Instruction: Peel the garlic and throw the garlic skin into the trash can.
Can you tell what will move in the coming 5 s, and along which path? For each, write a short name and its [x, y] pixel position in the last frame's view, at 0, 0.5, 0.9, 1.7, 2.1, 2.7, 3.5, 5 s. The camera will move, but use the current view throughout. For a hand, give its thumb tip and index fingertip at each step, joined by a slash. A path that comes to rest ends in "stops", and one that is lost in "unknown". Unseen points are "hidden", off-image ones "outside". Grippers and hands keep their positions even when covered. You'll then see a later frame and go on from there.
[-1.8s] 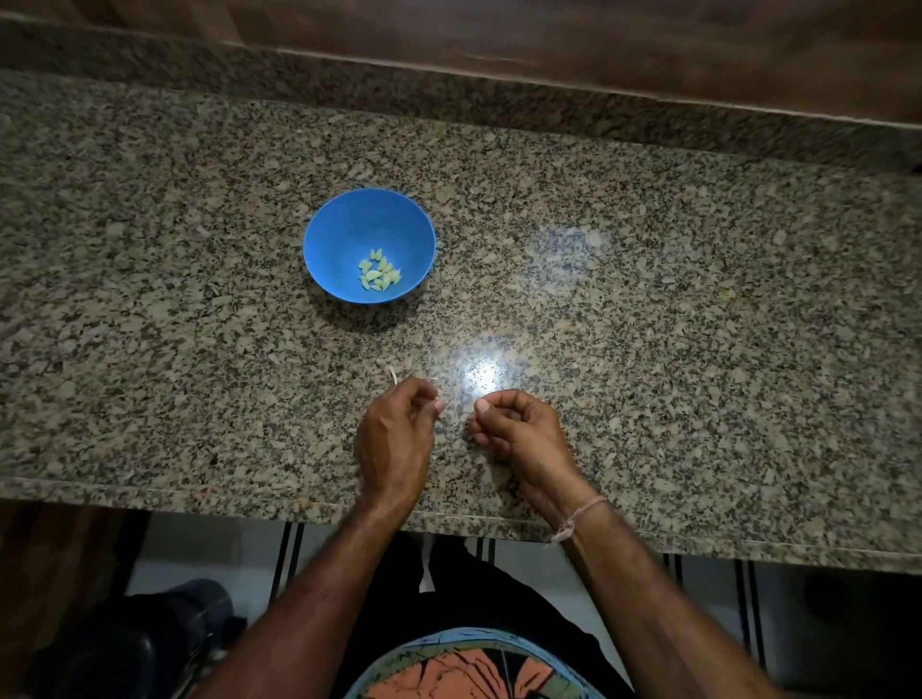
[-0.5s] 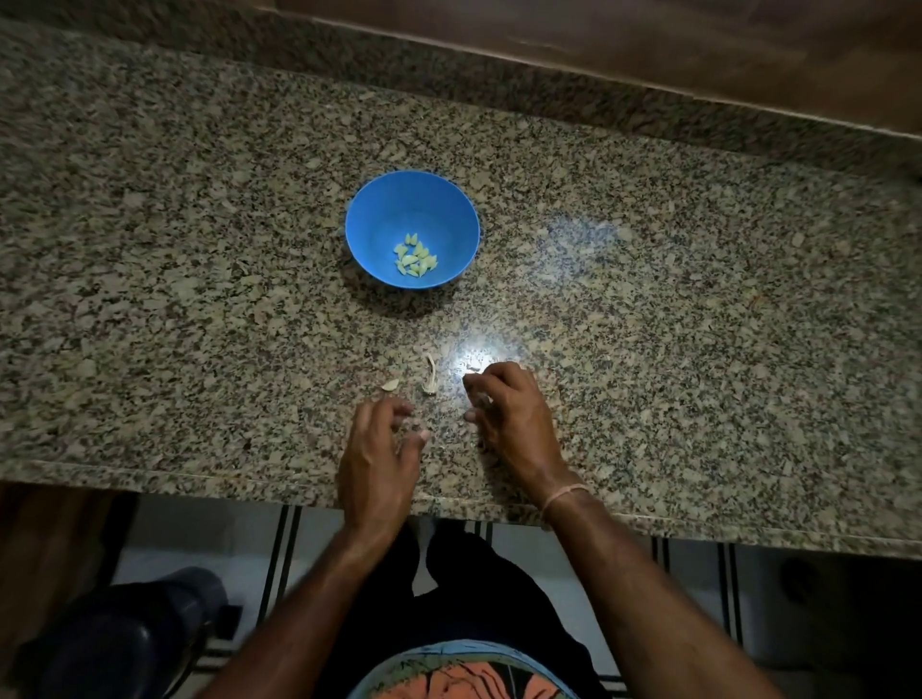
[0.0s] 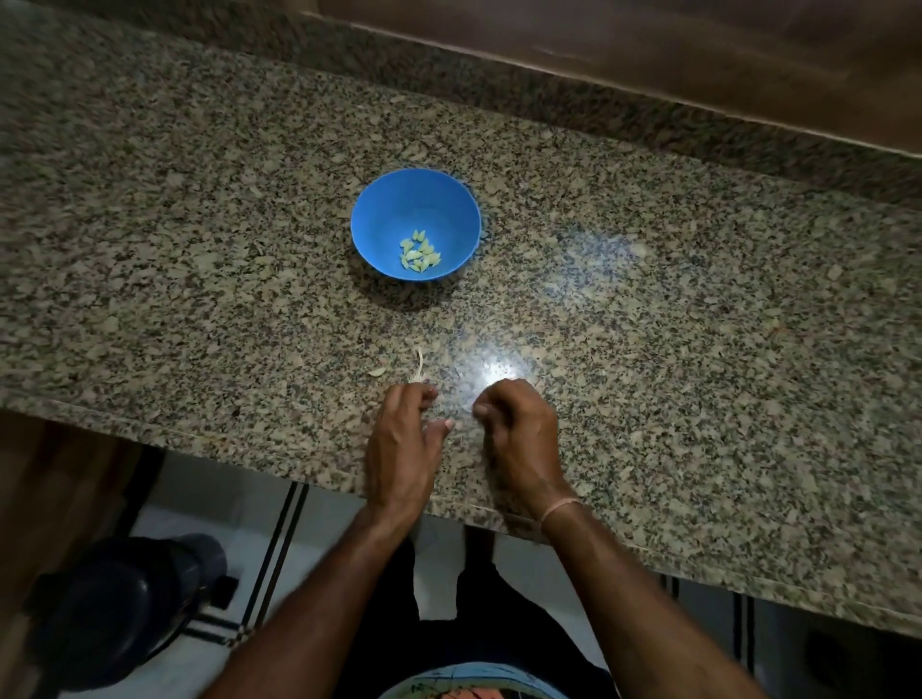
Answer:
left hand: [446, 418]/[434, 392] [468, 375]/[458, 365] [448, 383]/[456, 384] outside outside outside [13, 648]/[21, 638] [374, 383]/[372, 362]
right hand: [486, 403]/[480, 410] [523, 412]/[522, 412] [517, 403]/[515, 403] [8, 689]/[21, 684] outside [18, 683]/[9, 682] [1, 643]/[29, 625] [430, 376]/[445, 349]

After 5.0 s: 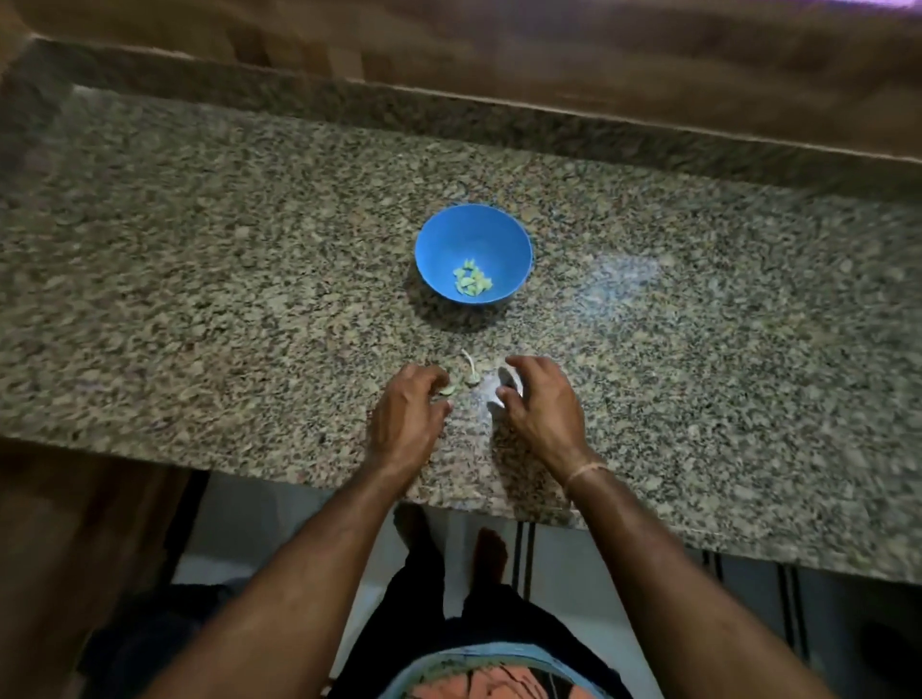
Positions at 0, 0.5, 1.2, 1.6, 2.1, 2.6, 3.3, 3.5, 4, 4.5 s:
small peeled garlic clove: [445, 389] [458, 278] hidden hidden hidden hidden hidden hidden hidden hidden
garlic clove: [473, 379] [473, 379] [476, 367] [494, 358] [503, 382] [500, 383] hidden hidden hidden hidden
thin curved garlic stalk with skin: [470, 362] [470, 362] [490, 363] [502, 364] hidden hidden hidden hidden [476, 388] [476, 388]
left hand: [449, 401]/[445, 382] [460, 292]/[454, 289] [472, 369]/[478, 356] [490, 362]/[494, 354] [502, 385]/[507, 383] [499, 386]/[500, 381] [495, 386]/[499, 370] [496, 386]/[490, 353] [479, 429]/[461, 403] [478, 436]/[464, 423]
right hand: [500, 389]/[509, 365] [490, 380]/[508, 354] [514, 373]/[508, 349] [499, 362]/[497, 349] [508, 388]/[513, 385] [512, 386]/[511, 389] [530, 405]/[533, 404] [531, 411]/[532, 409] [512, 430]/[517, 432] [522, 425]/[513, 429]

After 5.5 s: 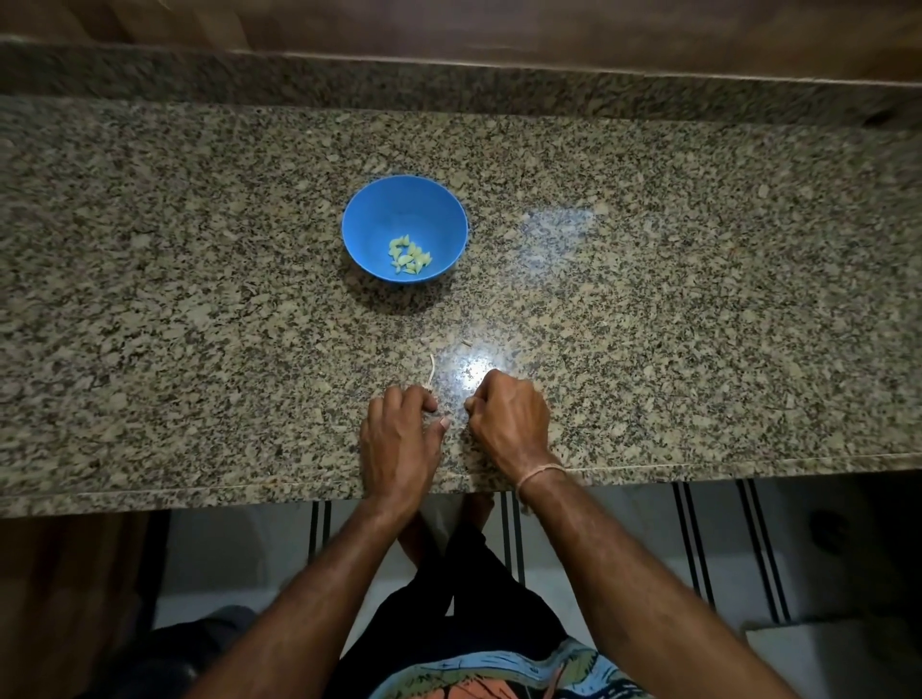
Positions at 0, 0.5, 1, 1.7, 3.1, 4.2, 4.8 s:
left hand: [445, 419]/[429, 408] [442, 410]/[441, 403] [453, 393]/[460, 408] [453, 386]/[460, 409] [436, 411]/[433, 410] [449, 406]/[451, 403] [455, 396]/[452, 400]
right hand: [473, 391]/[479, 396] [471, 389]/[473, 395] [458, 383]/[472, 417] [461, 379]/[471, 403] [466, 404]/[468, 411] [463, 406]/[463, 399] [475, 393]/[470, 390]

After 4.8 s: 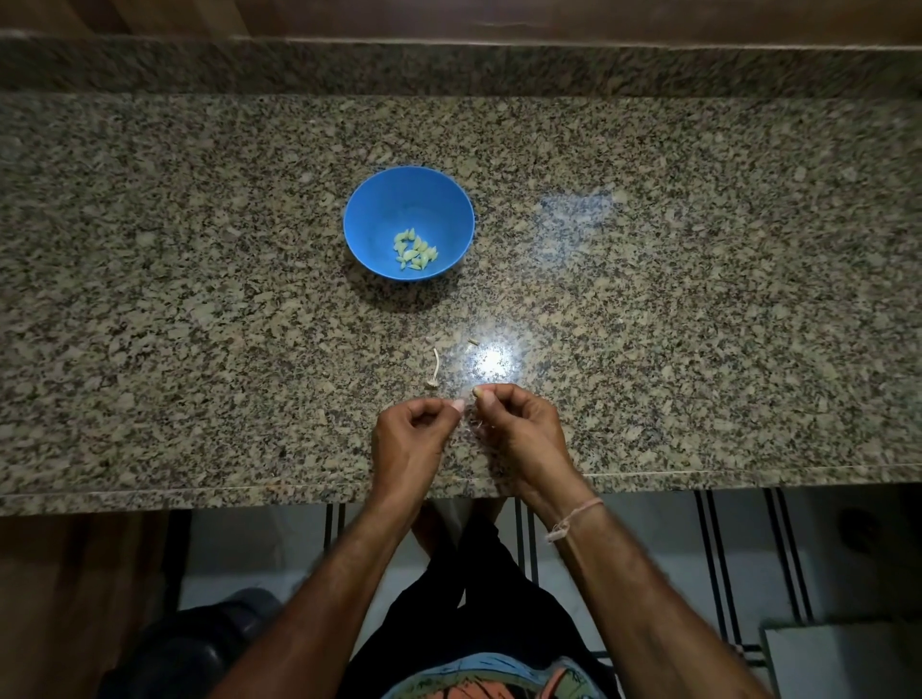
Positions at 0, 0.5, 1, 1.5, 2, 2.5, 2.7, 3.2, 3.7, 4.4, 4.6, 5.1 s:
left hand: [459, 399]/[457, 403] [468, 393]/[468, 394] [463, 392]/[469, 403] [464, 392]/[464, 392] [461, 402]/[472, 408] [456, 395]/[464, 404] [469, 396]/[474, 388] [471, 397]/[469, 403] [474, 390]/[470, 407] [460, 400]/[467, 416] [460, 403]/[469, 412] [458, 397]/[459, 414]
right hand: [480, 396]/[475, 393] [478, 400]/[477, 397] [478, 398]/[473, 395] [474, 400]/[474, 400] [477, 405]/[474, 403] [483, 403]/[482, 397] [488, 400]/[489, 393] [487, 391]/[485, 416] [487, 391]/[481, 414] [480, 409]/[480, 402] [480, 410]/[480, 401] [481, 402]/[479, 417]

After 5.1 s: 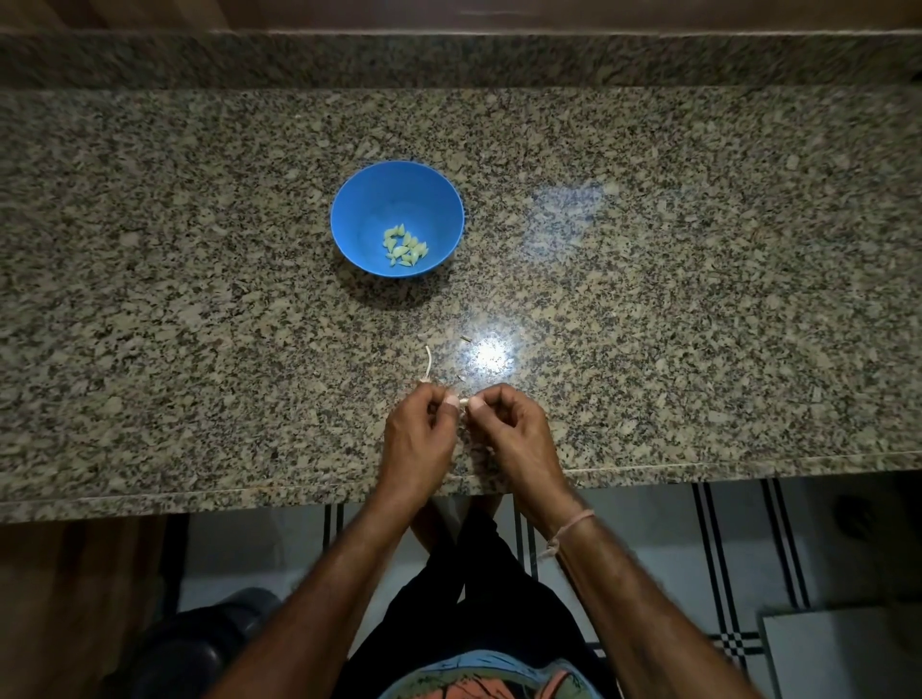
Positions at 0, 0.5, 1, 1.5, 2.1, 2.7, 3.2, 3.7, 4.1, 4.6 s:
garlic clove: [462, 401] [464, 402] [466, 402] [465, 408] [464, 411] [463, 405] [478, 399] [477, 397] [461, 392] [380, 380]
left hand: [450, 394]/[451, 412] [449, 393]/[451, 407] [457, 396]/[457, 400] [457, 397]/[456, 417] [464, 412]/[471, 419] [457, 405]/[470, 417] [460, 400]/[455, 401] [471, 392]/[467, 388] [452, 389]/[452, 392] [390, 399]/[377, 386]
right hand: [474, 400]/[472, 414] [473, 403]/[464, 416] [472, 396]/[470, 421] [471, 400]/[475, 421] [475, 397]/[480, 411] [475, 400]/[473, 402] [486, 406]/[488, 396] [487, 400]/[487, 391] [480, 398]/[475, 380] [462, 395]/[451, 382]

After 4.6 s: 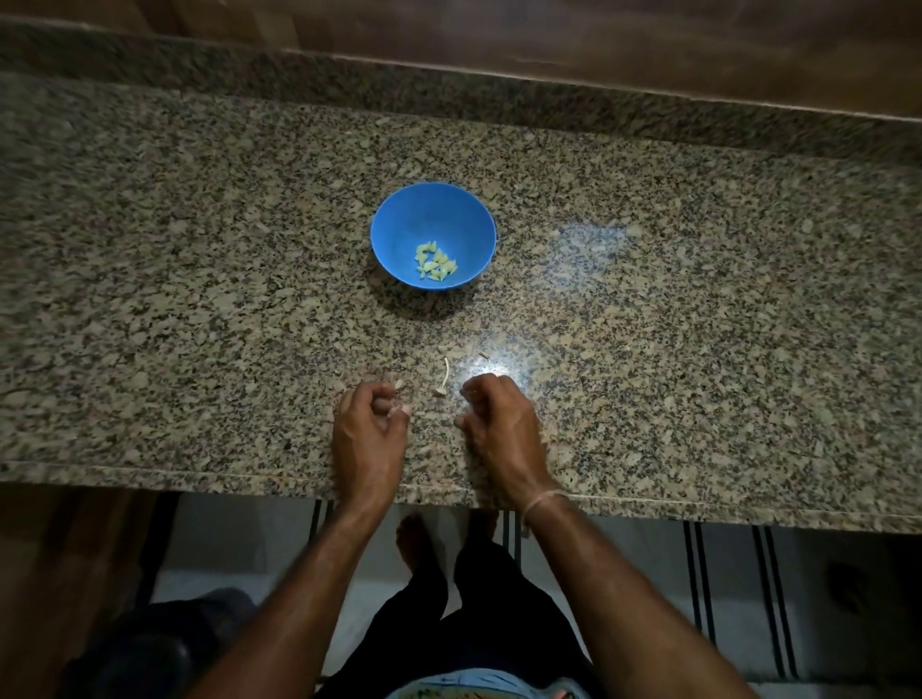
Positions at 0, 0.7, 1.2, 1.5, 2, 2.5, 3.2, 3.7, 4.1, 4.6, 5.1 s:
thin curved garlic stalk with skin: [447, 373] [447, 403] [453, 441] [433, 474] [438, 495] [448, 497] [466, 454] [473, 439] [465, 478] [454, 499] [455, 509]
left hand: [406, 404]/[395, 390] [415, 376]/[443, 371] [414, 407]/[434, 404] [391, 436]/[412, 437] [396, 453]/[416, 458] [406, 450]/[427, 455] [431, 426]/[448, 418] [441, 415]/[480, 405] [398, 430]/[432, 435] [379, 449]/[417, 456] [381, 454]/[416, 465]
right hand: [476, 408]/[467, 395] [454, 395]/[453, 391] [543, 437]/[553, 376] [468, 371]/[466, 316] [504, 432]/[475, 381] [462, 440]/[435, 397] [485, 387]/[481, 406] [474, 423]/[469, 415] [543, 445]/[545, 379] [467, 438]/[448, 405] [469, 415]/[466, 413]

